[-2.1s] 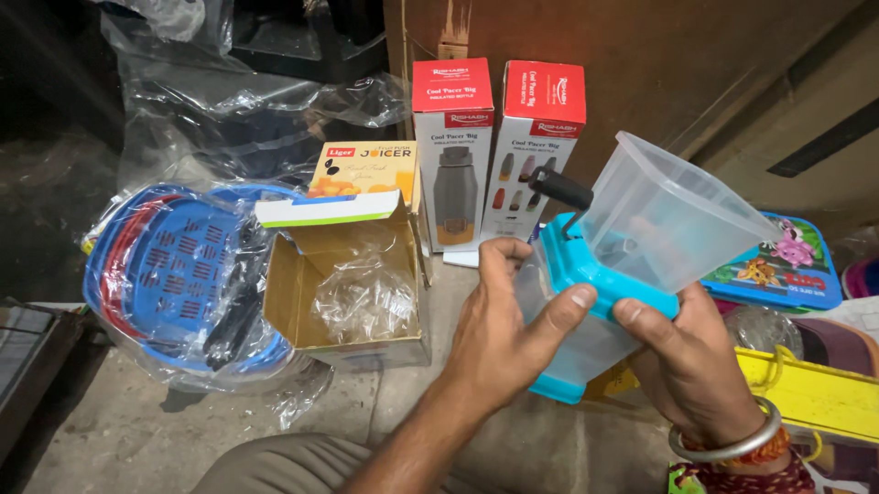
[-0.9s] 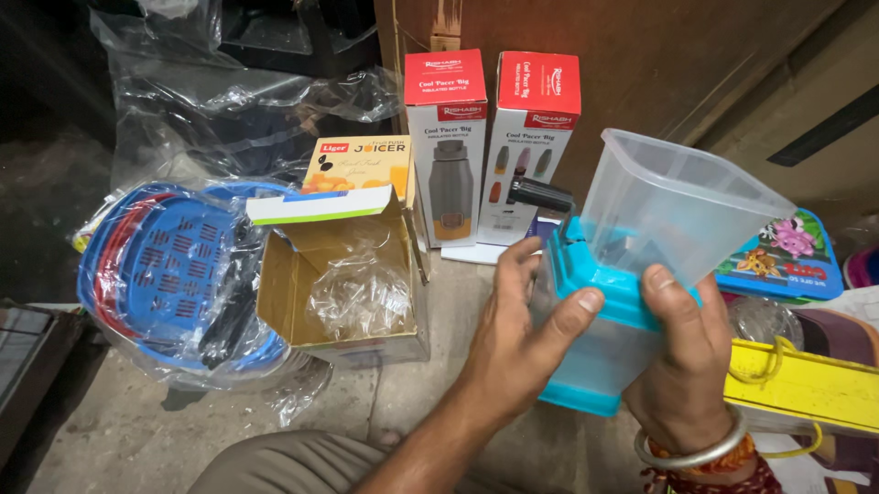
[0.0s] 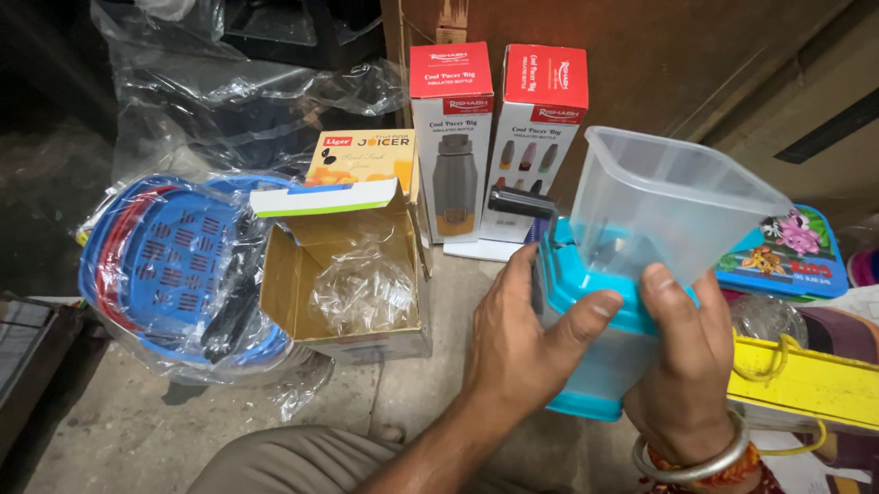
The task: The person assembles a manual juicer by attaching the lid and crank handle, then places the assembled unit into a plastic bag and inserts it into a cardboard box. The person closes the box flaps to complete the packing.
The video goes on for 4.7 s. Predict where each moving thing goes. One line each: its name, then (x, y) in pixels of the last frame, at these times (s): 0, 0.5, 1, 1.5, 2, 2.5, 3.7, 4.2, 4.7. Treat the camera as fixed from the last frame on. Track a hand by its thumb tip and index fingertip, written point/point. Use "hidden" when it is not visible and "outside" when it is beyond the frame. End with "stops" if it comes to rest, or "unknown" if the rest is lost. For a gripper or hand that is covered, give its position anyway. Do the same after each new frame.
clear hopper with turquoise base and black crank: (648, 236) (641, 234) (643, 231) (645, 232) (646, 230) (645, 229) (655, 227) (633, 232) (579, 199)
clear container with turquoise bottom: (604, 366) (600, 367) (599, 367) (599, 365) (595, 361) (589, 356) (599, 352) (588, 354) (566, 333)
left hand: (613, 308)/(554, 247) (584, 315)/(558, 243) (598, 325)/(546, 241) (613, 328)/(541, 234) (611, 332)/(524, 223) (605, 314)/(539, 222) (583, 291)/(560, 217) (574, 287)/(549, 223) (542, 256)/(530, 218)
right hand: (667, 273)/(643, 232) (653, 270)/(633, 224) (661, 263)/(644, 217) (666, 261)/(638, 222) (663, 264)/(631, 228) (662, 266)/(632, 233) (680, 256)/(631, 225) (653, 260)/(617, 240) (579, 290)/(634, 211)

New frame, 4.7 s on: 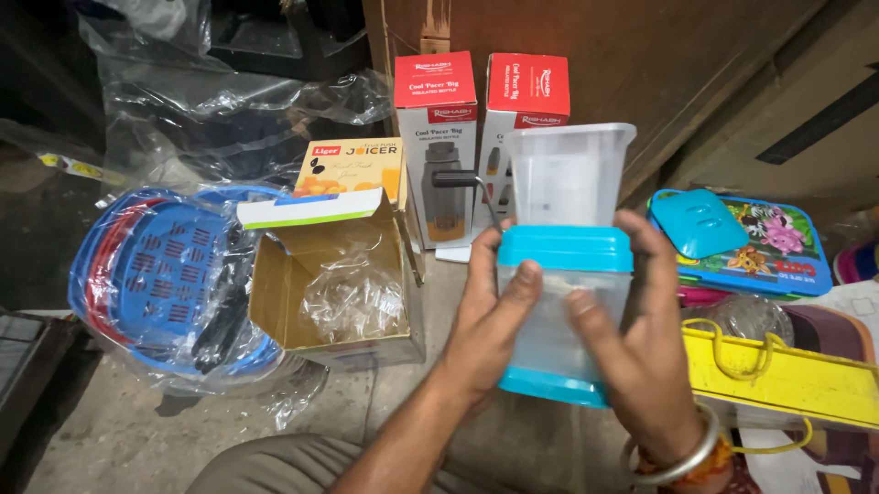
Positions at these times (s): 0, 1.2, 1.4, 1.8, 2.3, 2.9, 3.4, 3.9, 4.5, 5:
clear hopper with turquoise base and black crank: (567, 203) (582, 217) (589, 214) (568, 258) (527, 270) (529, 266) (551, 274) stops
clear container with turquoise bottom: (558, 336) (548, 344) (550, 341) (530, 316) (512, 322) (504, 316) (535, 314) stops
clear plastic bag: (353, 296) (353, 296) (353, 296) (353, 296) (353, 296) (353, 296) (377, 292) (389, 277) (394, 105) (585, 171)
left hand: (532, 260)/(521, 223) (547, 298)/(510, 210) (542, 281)/(504, 196) (540, 315)/(504, 214) (516, 307)/(496, 241) (481, 269)/(467, 277) (350, 267)/(363, 244) (373, 253)/(370, 235) (269, 138)/(234, 81) (556, 233)/(539, 214)
right hand: (569, 294)/(622, 214) (551, 317)/(600, 209) (554, 326)/(608, 205) (549, 333)/(576, 239) (524, 321)/(559, 243) (524, 303)/(544, 264) (465, 336)/(483, 253) (407, 312)/(408, 238) (428, 323)/(479, 201) (604, 237)/(608, 208)

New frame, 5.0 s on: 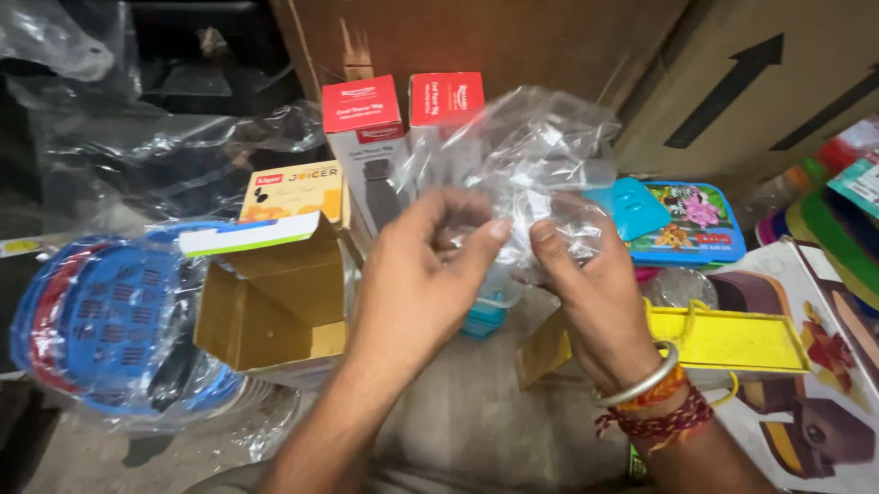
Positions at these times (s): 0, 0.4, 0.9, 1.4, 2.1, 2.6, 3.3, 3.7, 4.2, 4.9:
clear hopper with turquoise base and black crank: (497, 274) (497, 274) (497, 274) (497, 274) (497, 274) (497, 274) (497, 274) (497, 274) (476, 270) (582, 190)
clear container with turquoise bottom: (483, 316) (483, 316) (483, 316) (483, 316) (483, 316) (483, 316) (483, 316) (483, 316) (457, 308) (499, 260)
clear plastic bag: (515, 172) (500, 224) (484, 241) (485, 243) (491, 244) (410, 257) (448, 257) (438, 281) (438, 335) (507, 344)
left hand: (500, 232)/(484, 217) (384, 235)/(404, 230) (452, 258)/(483, 245) (431, 240)/(487, 233) (531, 299)/(435, 207) (475, 268)/(414, 221) (479, 379)/(510, 340) (376, 302)/(405, 256) (367, 315)/(385, 247) (432, 317)/(441, 314)
right hand: (547, 231)/(550, 204) (605, 215)/(587, 209) (577, 223)/(546, 229) (525, 267)/(535, 226) (588, 208)/(570, 215) (480, 361)/(483, 235) (509, 256)/(502, 266) (500, 265)/(495, 278) (492, 287)/(478, 222) (603, 225)/(621, 90)

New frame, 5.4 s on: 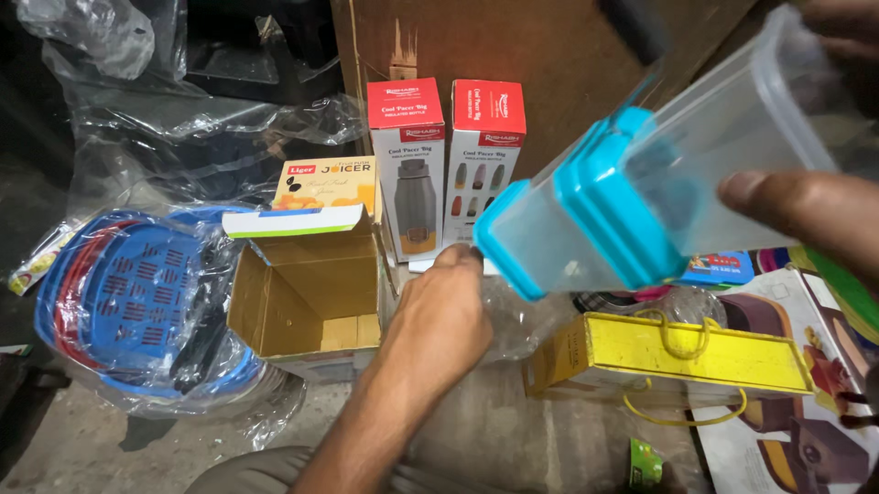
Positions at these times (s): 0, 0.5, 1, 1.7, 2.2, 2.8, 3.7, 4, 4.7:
clear hopper with turquoise base and black crank: (714, 158) (639, 205) (605, 222) (569, 258) (580, 237) (573, 231) (528, 305) stops
clear container with turquoise bottom: (543, 240) (521, 271) (507, 274) (491, 298) (474, 297) (458, 244) (482, 231) (494, 244) (508, 286)
clear plastic bag: (519, 318) (511, 331) (519, 326) (450, 278) (441, 283) (485, 289) (483, 256) (494, 267) (502, 296)
left hand: (464, 311)/(472, 269) (484, 297)/(466, 235) (504, 316)/(466, 231) (497, 342)/(453, 271) (495, 326)/(434, 286) (483, 299)/(409, 254) (494, 282)/(429, 215) (516, 292)/(436, 210) (460, 235)/(461, 215)
right hand: (743, 179)/(801, 38) (635, 241)/(678, 117) (606, 256)/(637, 156) (562, 281)/(611, 162) (560, 291)/(629, 147) (562, 243)/(613, 168) (539, 209)/(546, 201) (531, 218)/(526, 227) (520, 248)/(519, 250)

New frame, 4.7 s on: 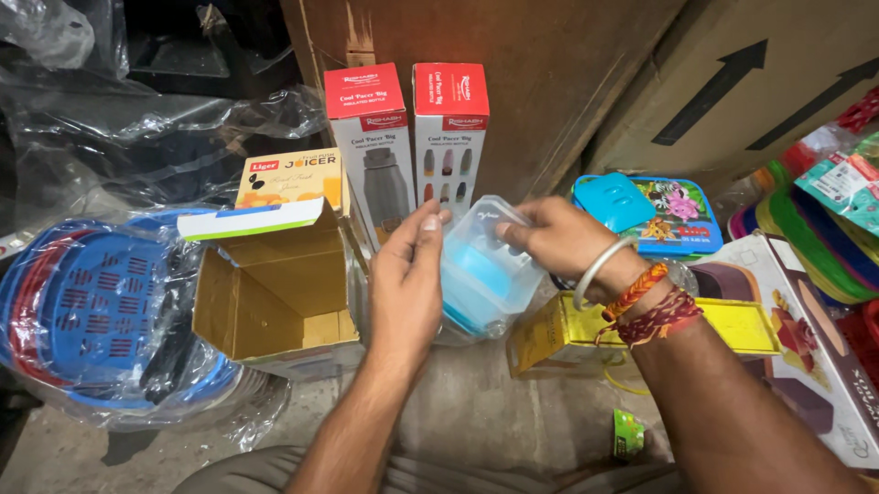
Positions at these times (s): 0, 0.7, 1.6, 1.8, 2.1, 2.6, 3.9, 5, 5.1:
clear hopper with turquoise base and black crank: (508, 288) (508, 288) (508, 288) (508, 288) (508, 288) (508, 288) (508, 288) (504, 284) (524, 266)
clear container with turquoise bottom: (488, 270) (462, 271) (465, 302) (433, 273) (487, 245) (461, 195) (459, 312) stops
clear plastic bag: (483, 281) (464, 263) (468, 278) (436, 262) (519, 240) (523, 226) (479, 310) (474, 335) (478, 330)
left hand: (436, 223)/(437, 202) (411, 234)/(413, 224) (445, 222)/(453, 211) (525, 261)/(533, 253) (493, 239)/(439, 202) (441, 230)/(450, 209) (414, 266)/(437, 248) (425, 274)/(419, 216) (428, 273)/(422, 216)
right hand: (498, 232)/(499, 234) (504, 203)/(507, 219) (476, 260)/(475, 248) (491, 267)/(489, 259) (515, 233)/(510, 219) (504, 235)/(484, 216) (462, 300)/(446, 264) (528, 257)/(518, 235) (548, 239)/(539, 217)

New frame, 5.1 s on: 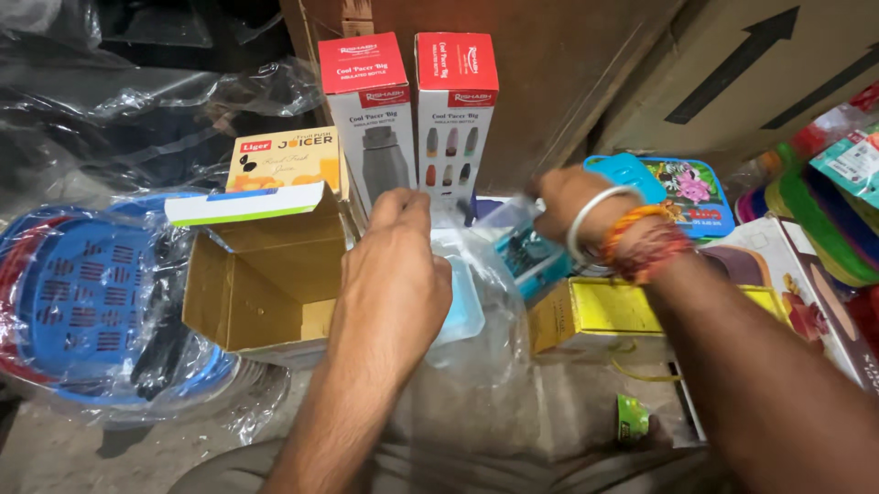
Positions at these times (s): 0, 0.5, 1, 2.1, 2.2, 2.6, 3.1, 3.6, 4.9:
clear hopper with turquoise base and black crank: (525, 250) (563, 173) (580, 175) (520, 240) (508, 261) (507, 254) (542, 267) stops
clear plastic bag: (481, 316) (488, 283) (484, 285) (471, 286) (469, 293) (474, 284) (475, 282) (481, 296) (463, 329)
turquoise square lid: (626, 176) (626, 176) (626, 176) (626, 176) (626, 176) (626, 176) (595, 173) (501, 226) hidden
right hand: (548, 221)/(539, 198) (616, 130)/(612, 98) (644, 129)/(615, 93) (550, 207)/(547, 190) (540, 224)/(540, 212) (544, 214)/(541, 208) (571, 199)/(613, 161) (523, 209)/(512, 175) (440, 260)/(447, 255)

